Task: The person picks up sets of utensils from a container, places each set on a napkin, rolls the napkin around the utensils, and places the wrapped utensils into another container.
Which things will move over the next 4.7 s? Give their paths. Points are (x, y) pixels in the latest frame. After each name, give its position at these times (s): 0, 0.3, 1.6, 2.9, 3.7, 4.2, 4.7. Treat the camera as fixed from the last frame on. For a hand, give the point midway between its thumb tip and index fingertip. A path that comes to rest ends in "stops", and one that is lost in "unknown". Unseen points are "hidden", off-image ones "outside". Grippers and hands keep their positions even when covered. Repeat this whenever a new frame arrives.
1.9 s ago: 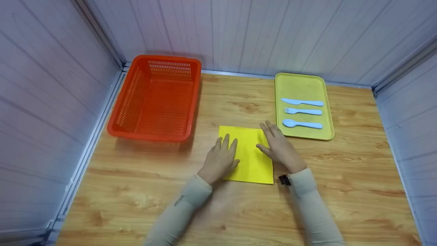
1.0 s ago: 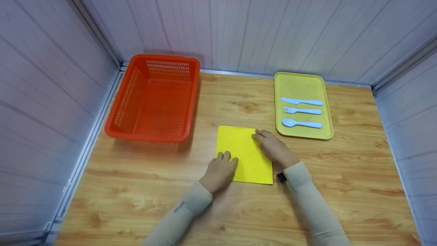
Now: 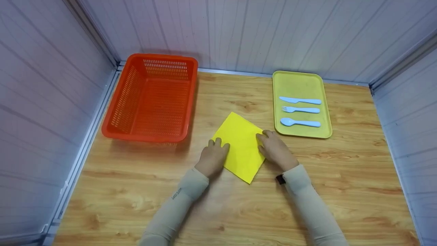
yellow paper napkin: (241, 147) (240, 143) (241, 140) (241, 134) stops
light blue plastic spoon: (300, 123) (300, 123) (300, 123) (300, 123) (295, 121) (294, 119) (282, 117)
right hand: (256, 139) (256, 141) (257, 141) (283, 128) (296, 120) (295, 118) (283, 119)

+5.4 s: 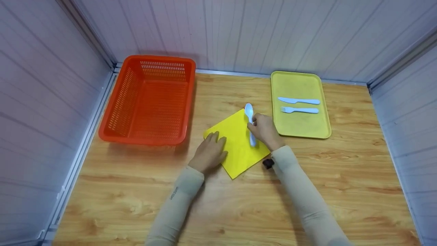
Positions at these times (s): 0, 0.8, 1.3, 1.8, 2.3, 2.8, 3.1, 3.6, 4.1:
light blue plastic spoon: (251, 124) (235, 125) stops
left hand: (223, 144) (222, 146) (222, 146) (222, 145) (236, 141) (270, 140) (278, 139) stops
right hand: (249, 121) (234, 125) (232, 124) (233, 125) (245, 118) (282, 109) (293, 108) stops

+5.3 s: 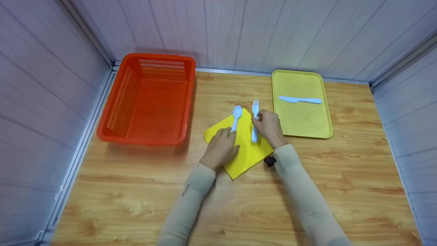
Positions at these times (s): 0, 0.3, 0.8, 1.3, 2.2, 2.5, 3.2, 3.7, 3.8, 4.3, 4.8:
light blue plastic fork: (255, 121) (248, 124) (244, 125) stops
left hand: (235, 137) (225, 138) (223, 140) (223, 141) (223, 141) (223, 140) (246, 136) (277, 136) (280, 137) (279, 139) (276, 136)
right hand: (252, 116) (246, 119) (242, 121) (240, 120) (239, 122) (240, 121) (277, 109) (299, 100) stops

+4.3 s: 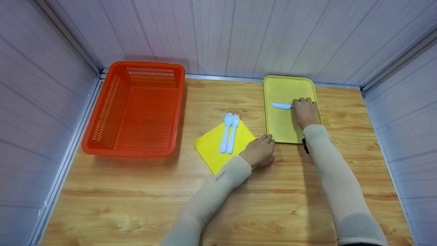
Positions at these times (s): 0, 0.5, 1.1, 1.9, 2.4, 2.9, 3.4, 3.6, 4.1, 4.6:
yellow paper napkin: (227, 154) (227, 154) (227, 154) (227, 154) (227, 154) (227, 154) (227, 154) (227, 154) (227, 154) (227, 164)
light blue plastic knife: (288, 106) (287, 104) (277, 113) (250, 132) (241, 137) (237, 138) (236, 139) (234, 140) stops
left hand: (272, 147) (269, 144) (241, 146) (215, 149) stops
right hand: (293, 105) (292, 105) (281, 116) (251, 131) (243, 135) (241, 135) (238, 133) (237, 133) (238, 151) (239, 171)

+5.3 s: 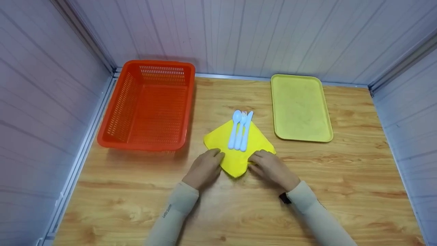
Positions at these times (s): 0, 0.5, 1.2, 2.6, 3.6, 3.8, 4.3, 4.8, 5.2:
yellow paper napkin: (238, 152) (239, 152) (240, 138) stops
left hand: (219, 158) (215, 151) (215, 140) (232, 141) (242, 149) stops
right hand: (246, 163) (250, 158) (256, 148) (250, 142) (248, 141) (249, 139) (254, 137) (254, 137) (256, 144)

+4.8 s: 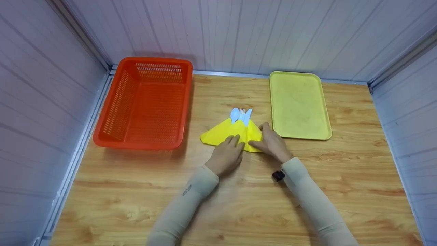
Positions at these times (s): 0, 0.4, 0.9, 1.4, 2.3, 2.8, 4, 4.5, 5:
yellow paper napkin: (238, 133) (238, 133) (236, 132) (234, 132) (231, 131) (230, 132) stops
left hand: (240, 148) (240, 148) (240, 147) (240, 147) (236, 147) (232, 151) (231, 148) (229, 148) (227, 147)
right hand: (252, 135) (254, 142) (248, 136) (244, 132) (242, 132) (238, 139) (235, 141) (230, 139) (228, 138)

